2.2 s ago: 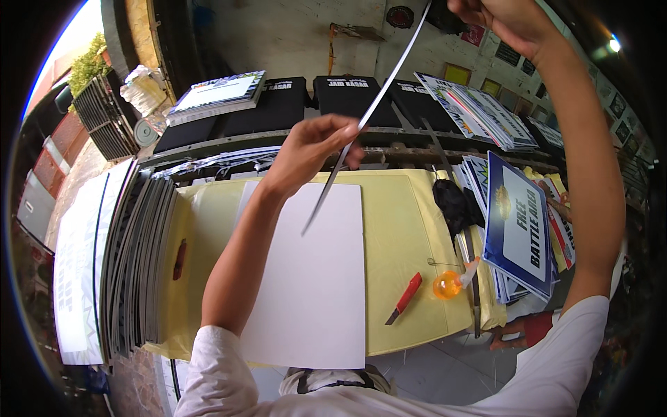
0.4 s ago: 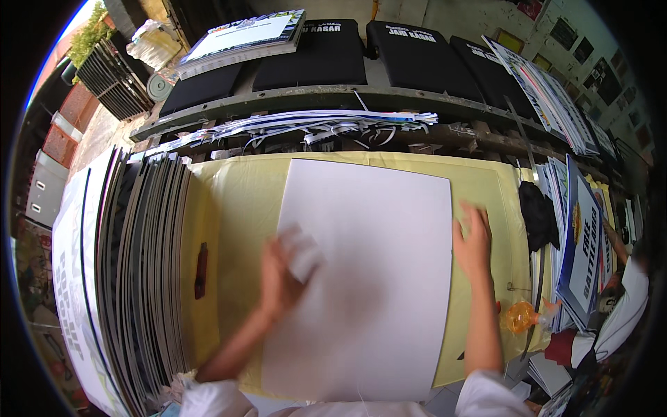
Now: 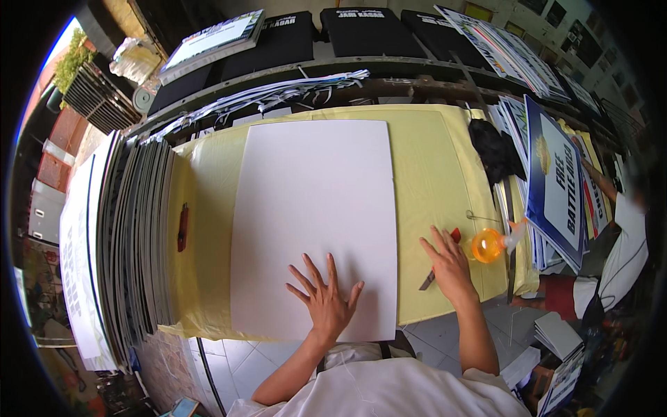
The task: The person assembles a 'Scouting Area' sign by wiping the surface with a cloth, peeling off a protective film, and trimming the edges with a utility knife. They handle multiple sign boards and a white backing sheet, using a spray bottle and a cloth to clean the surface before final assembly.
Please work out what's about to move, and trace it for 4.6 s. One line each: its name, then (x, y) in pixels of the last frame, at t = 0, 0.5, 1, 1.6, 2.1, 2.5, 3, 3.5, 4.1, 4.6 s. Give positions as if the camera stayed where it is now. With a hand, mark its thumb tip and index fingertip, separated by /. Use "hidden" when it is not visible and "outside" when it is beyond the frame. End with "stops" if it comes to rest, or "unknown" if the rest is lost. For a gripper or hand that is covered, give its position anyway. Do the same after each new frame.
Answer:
Scouting Area sign board with white back: (315, 224) (298, 232) (313, 227) (306, 215) (319, 210) (318, 218) stops
red utility knife: (441, 259) (432, 260) (453, 274) (452, 280) (457, 250) (425, 168) (414, 157) (424, 191) (445, 319) (450, 234)
left hand: (358, 286)/(325, 257) (316, 310)/(301, 274) (275, 312)/(284, 273) (373, 215)/(349, 181) (389, 240)/(380, 198) (403, 172)/(400, 155) (407, 170)/(402, 147) (403, 169)/(401, 146) stops
right hand: (438, 259)/(427, 238) (430, 265)/(433, 246) (455, 266)/(443, 258) (440, 293)/(449, 273) (444, 256)/(459, 234) (418, 177)/(426, 158) (407, 166)/(413, 148) (416, 208)/(422, 185) (435, 334)/(445, 309) (442, 261)/(440, 243)

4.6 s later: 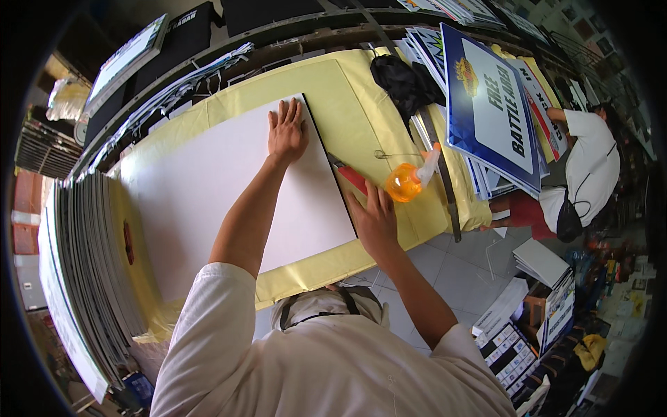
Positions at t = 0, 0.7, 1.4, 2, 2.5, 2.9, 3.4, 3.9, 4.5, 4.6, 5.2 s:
Scouting Area sign board with white back: (235, 193) (235, 193) (235, 193) (235, 193) (235, 193) (235, 193) (235, 193) (235, 193) (220, 218) (202, 227) (181, 189)
thin white offcut strip: (331, 165) (331, 165) (332, 158) (333, 139) (177, 105) (171, 92) hidden hidden hidden hidden hidden
left hand: (304, 123)/(298, 102) (307, 122)/(301, 102) (312, 109)/(304, 76) (280, 185)/(282, 177) (124, 166)/(127, 167) (131, 122)/(130, 126) (131, 147)/(119, 150) (170, 258)/(156, 265) (130, 280)/(133, 272) (102, 295)/(105, 280) (80, 215)/(87, 223)
right hand: (362, 209)/(353, 191) (366, 216)/(366, 213) (441, 46)/(422, 47) (491, 51)/(472, 61) (293, 33)/(299, 39) (240, 55)/(246, 56) (240, 72)/(254, 52) (331, 207)/(355, 182) (371, 178)/(367, 168) (392, 161)/(380, 149) (289, 86)/(295, 85)

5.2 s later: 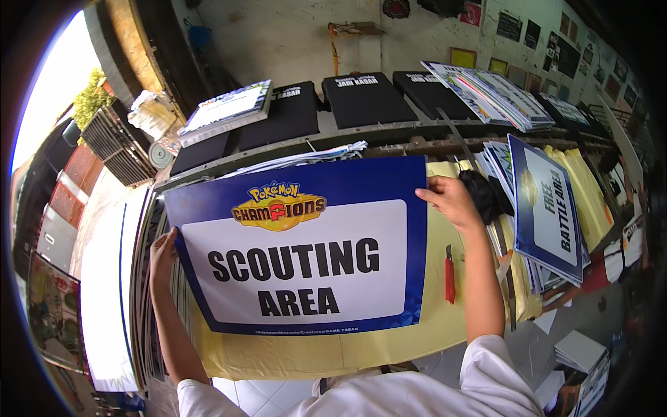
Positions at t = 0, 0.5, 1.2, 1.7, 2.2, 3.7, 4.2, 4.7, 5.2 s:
Scouting Area sign board with white back: (300, 250) (312, 289) (303, 297) (315, 306) (316, 306) (361, 314) (359, 319) stops
red utility knife: (450, 275) (450, 275) (432, 293) (426, 305) (424, 313) (467, 307) (460, 305) (458, 310) (455, 314)
left hand: (173, 228)/(177, 239) (222, 255)/(213, 253) (405, 348)/(392, 313) (415, 355)/(409, 320) (378, 242)/(367, 224) (439, 198)/(406, 212) (439, 204)/(402, 221) (439, 205)/(400, 223) (434, 203)/(398, 220)
right hand: (417, 192)/(419, 191) (413, 227)/(420, 218) (429, 305)/(433, 300) (415, 315)/(430, 310) (413, 324)/(431, 318) (466, 309)/(454, 297) (458, 310)/(452, 291) (455, 316)/(449, 292) (452, 319)/(446, 296)

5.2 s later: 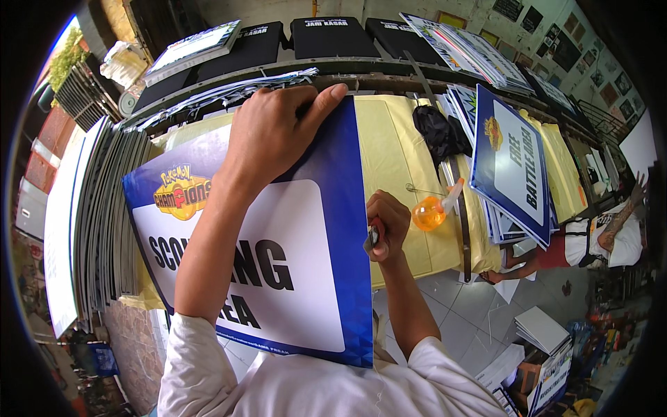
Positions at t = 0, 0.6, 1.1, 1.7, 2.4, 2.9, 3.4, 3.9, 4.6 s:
Scouting Area sign board with white back: (255, 231) (257, 230) (252, 226) (262, 201) (278, 186) stops
red utility knife: (374, 235) (373, 228) (381, 217) (462, 253) (467, 250) (472, 258) (511, 288) (442, 271) (428, 320)
long steel ruler: (455, 169) (455, 169) (455, 169) (455, 169) (449, 165) (450, 141) (498, 135) (428, 125) (419, 116)
left hand: (340, 90)/(307, 117) (340, 89)/(309, 114) (328, 85)/(302, 109) (324, 94)/(307, 105) (433, 143)/(430, 122) (418, 131)/(413, 125) (437, 136)/(437, 125) (360, 185)/(359, 163) (351, 185)/(344, 158)
right hand: (372, 244)/(375, 223) (376, 237)/(375, 218) (384, 222)/(376, 221) (456, 241)/(459, 250) (460, 252)/(467, 253) (466, 249)/(471, 254) (491, 265)/(499, 285) (408, 260)/(430, 275) (403, 292)/(417, 305)

